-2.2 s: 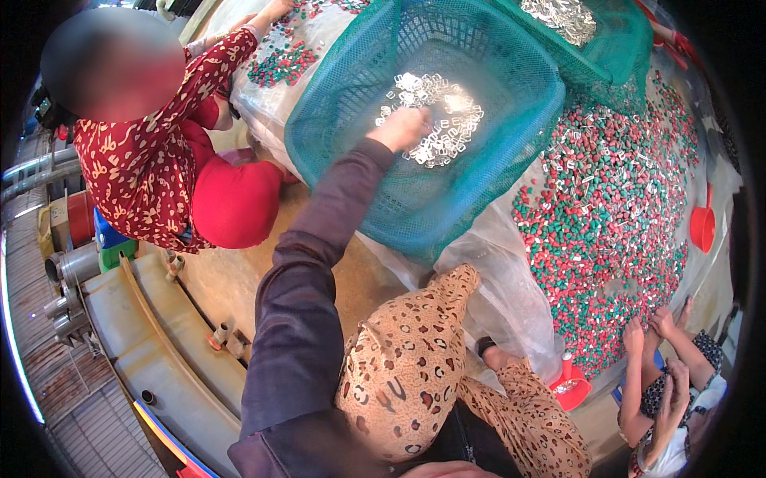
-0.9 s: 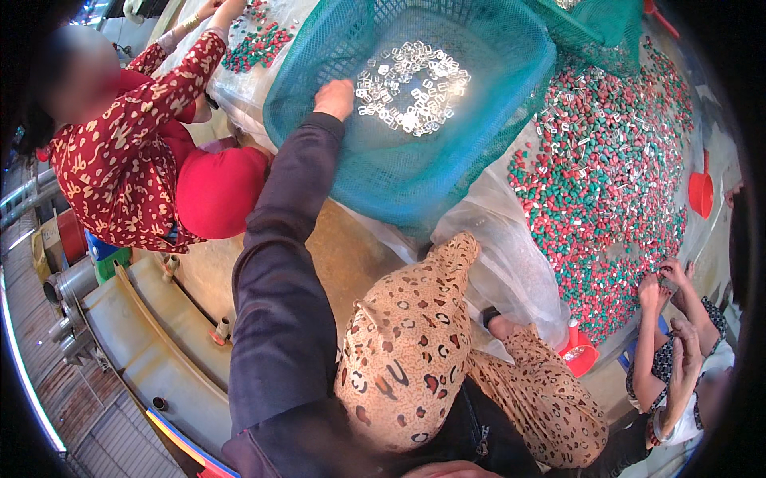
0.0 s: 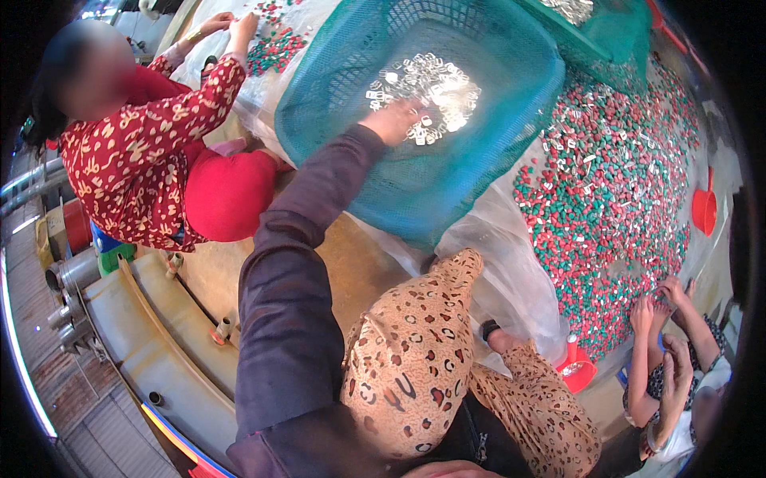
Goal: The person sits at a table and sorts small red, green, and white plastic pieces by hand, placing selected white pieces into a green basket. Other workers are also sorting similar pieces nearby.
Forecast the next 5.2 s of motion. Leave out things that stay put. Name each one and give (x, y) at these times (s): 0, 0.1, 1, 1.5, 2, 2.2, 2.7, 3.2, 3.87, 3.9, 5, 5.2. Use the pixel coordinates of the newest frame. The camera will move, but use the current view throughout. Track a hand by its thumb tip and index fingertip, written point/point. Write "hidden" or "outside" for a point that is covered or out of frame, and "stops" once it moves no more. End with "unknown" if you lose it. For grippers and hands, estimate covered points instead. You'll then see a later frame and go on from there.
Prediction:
left hand: (401, 129)/(436, 114) (377, 110)/(401, 88) (460, 110)/(479, 85) (419, 122)/(421, 93) (432, 76)/(424, 70) (412, 65)/(409, 57) (620, 315)/(637, 308) (449, 106)/(425, 82) (400, 73)/(399, 69) (401, 73)/(398, 69) (394, 109)/(391, 79) (392, 117)/(392, 106)
right hand: (667, 355)/(666, 344) (664, 360)/(663, 348) (667, 351)/(666, 336) (661, 359)/(659, 344) (656, 368)/(655, 353) (651, 356)/(650, 342) (650, 295)/(636, 301) (646, 315)/(634, 330) (661, 304)/(649, 316) (662, 303)/(650, 315) (637, 473)/(632, 473) outside/(626, 464)

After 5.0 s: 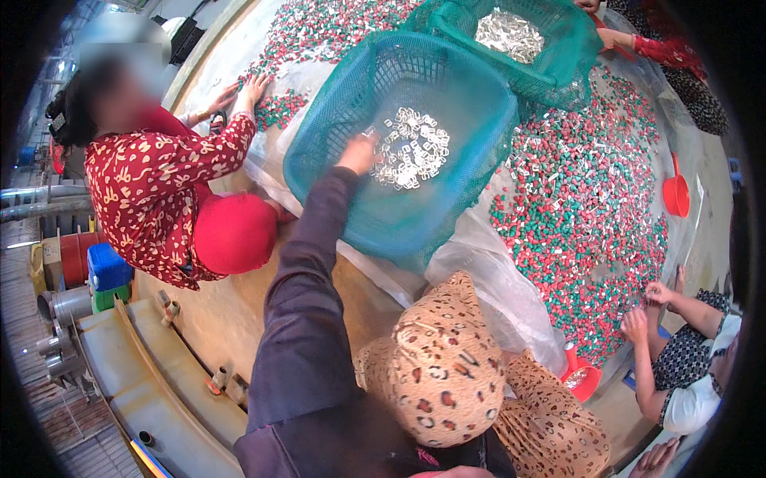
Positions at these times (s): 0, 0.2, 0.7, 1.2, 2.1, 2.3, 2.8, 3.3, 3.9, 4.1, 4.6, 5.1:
handful of red, green and white pieces: hidden hidden hidden hidden hidden hidden (547, 242) (565, 245) hidden hidden hidden hidden
left hand: (381, 160)/(378, 135) (380, 168)/(380, 158) (352, 135)/(351, 120) (488, 56)/(481, 42) (488, 167)/(493, 137) (495, 169)/(505, 155) (543, 257)/(547, 227) (560, 237)/(564, 231) (554, 224)/(564, 214) (517, 217)/(537, 198) (521, 219)/(529, 209) (533, 223)/(529, 216)
right hand: (673, 441)/(667, 443) (650, 461)/(657, 442) (616, 461)/(632, 443) (574, 408)/(592, 402) (571, 282)/(585, 270) (564, 273)/(586, 259) (546, 264)/(560, 248) (580, 257)/(582, 243) (544, 263)/(546, 240) (552, 277)/(557, 252) (563, 269)/(566, 258) (573, 268)/(570, 257)

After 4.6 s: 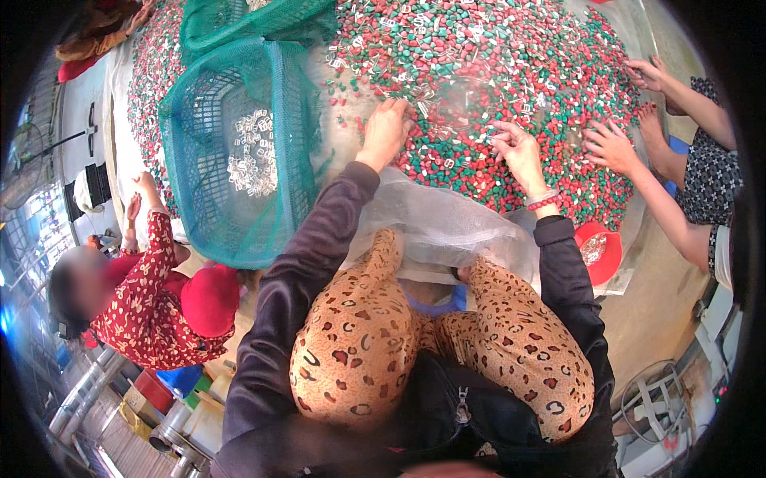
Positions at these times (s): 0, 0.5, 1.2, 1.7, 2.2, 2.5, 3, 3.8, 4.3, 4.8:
bunch of small silvery-white pieces: hidden hidden hidden hidden hidden (485, 129) (478, 122) (472, 108) (477, 112) (482, 116)
left hand: (408, 122)/(409, 107) (421, 118)/(414, 113) (381, 98)/(384, 93) (420, 113)/(403, 110) (408, 112)/(402, 115) (407, 128)/(403, 125) (401, 112)/(399, 104) (406, 94)/(416, 103) (421, 108)/(409, 104) (413, 112)/(405, 117)
right hand: (494, 141)/(492, 126) (499, 136)/(491, 124) (502, 140)/(489, 119) (474, 124)/(479, 115) (492, 113)/(492, 120) (483, 119)/(481, 129) (476, 114)/(468, 121) (465, 112)/(476, 113) (471, 116)/(478, 102) (472, 121)/(477, 123)

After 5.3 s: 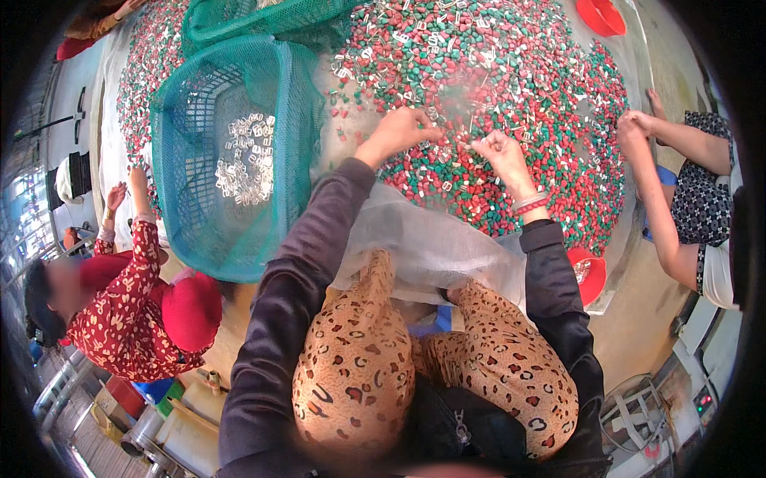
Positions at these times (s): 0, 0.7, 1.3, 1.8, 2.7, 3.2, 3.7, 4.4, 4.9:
bunch of small silvery-white pieces: (488, 146) (510, 156) (534, 168) (524, 147) (511, 135) (501, 141) (472, 142) hidden hidden
left hand: (435, 137)/(425, 132) (423, 117)/(426, 120) (414, 111)/(419, 118) (437, 132)/(424, 124) (398, 117)/(387, 118) (391, 119)/(386, 122) (385, 101)/(375, 118) (387, 131)/(378, 139) (383, 148)/(379, 139)
right hand: (473, 141)/(483, 149) (455, 145)/(456, 138) (549, 164)/(543, 170) (526, 131)/(534, 154) (517, 123)/(514, 131) (489, 128)/(497, 152) (457, 146)/(465, 149) (450, 150)/(451, 150) (522, 168)/(516, 174)

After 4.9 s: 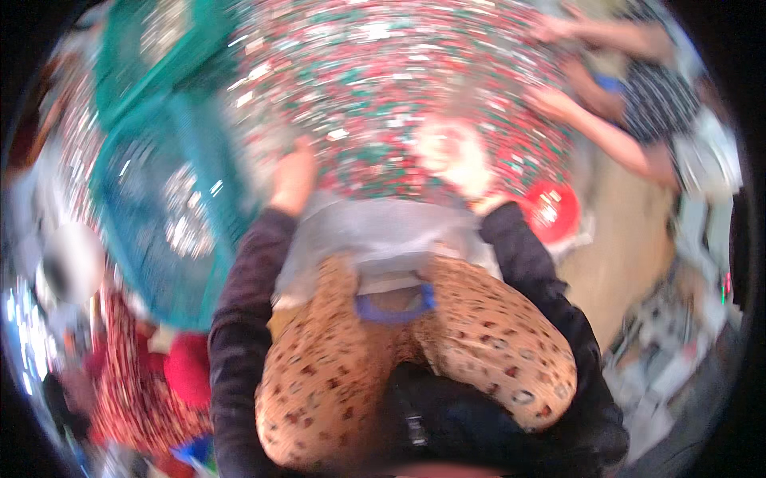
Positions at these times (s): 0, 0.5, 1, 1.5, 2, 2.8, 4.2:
bunch of small silvery-white pieces: hidden hidden (416, 122) (303, 123) hidden hidden hidden
left hand: (307, 155)/(301, 148) (333, 148)/(340, 131) (330, 111)/(364, 103) (285, 102)/(299, 86) (288, 39)/(303, 30) (312, 155)/(311, 144) (318, 125)/(326, 122)
right hand: (443, 124)/(438, 133) (400, 133)/(359, 147) (425, 90)/(414, 112) (365, 123)/(349, 99) (414, 99)/(403, 77) (409, 132)/(413, 123) (390, 159)/(371, 144)

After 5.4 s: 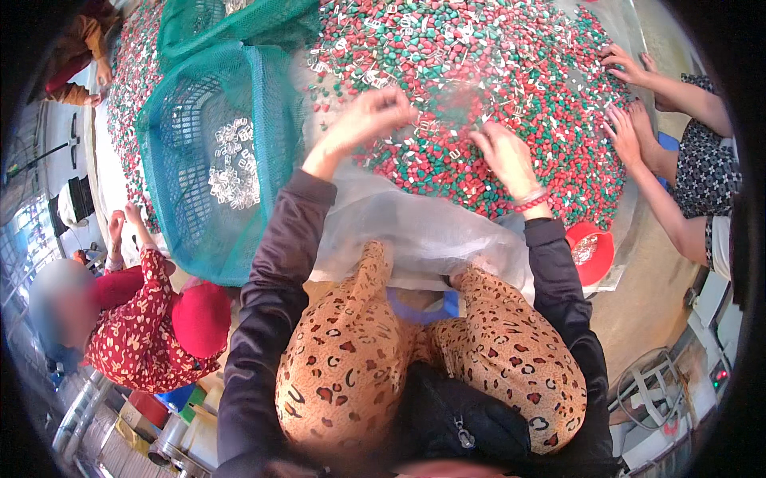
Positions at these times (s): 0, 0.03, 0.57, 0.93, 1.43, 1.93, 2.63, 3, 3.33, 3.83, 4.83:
bunch of small silvery-white pieces: hidden hidden hidden hidden (445, 95) (408, 108) (426, 109) (440, 110) (459, 165) hidden hidden
left hand: (409, 108)/(406, 115) (416, 119)/(410, 125) (448, 104)/(453, 107) (478, 119)/(471, 115) (459, 77)/(462, 91) (424, 96)/(431, 102) (450, 106)/(447, 109) (443, 88)/(454, 110) (476, 149)/(481, 167) (444, 128)/(448, 130) (467, 152)/(472, 148)
right hand: (481, 136)/(484, 132) (493, 132)/(495, 130) (465, 169)/(453, 141) (496, 162)/(493, 154) (484, 150)/(489, 150) (519, 139)/(510, 137) (546, 168)/(551, 159) (476, 168)/(470, 149) (500, 166)/(498, 160) (494, 170)/(486, 147) (517, 161)/(528, 151)

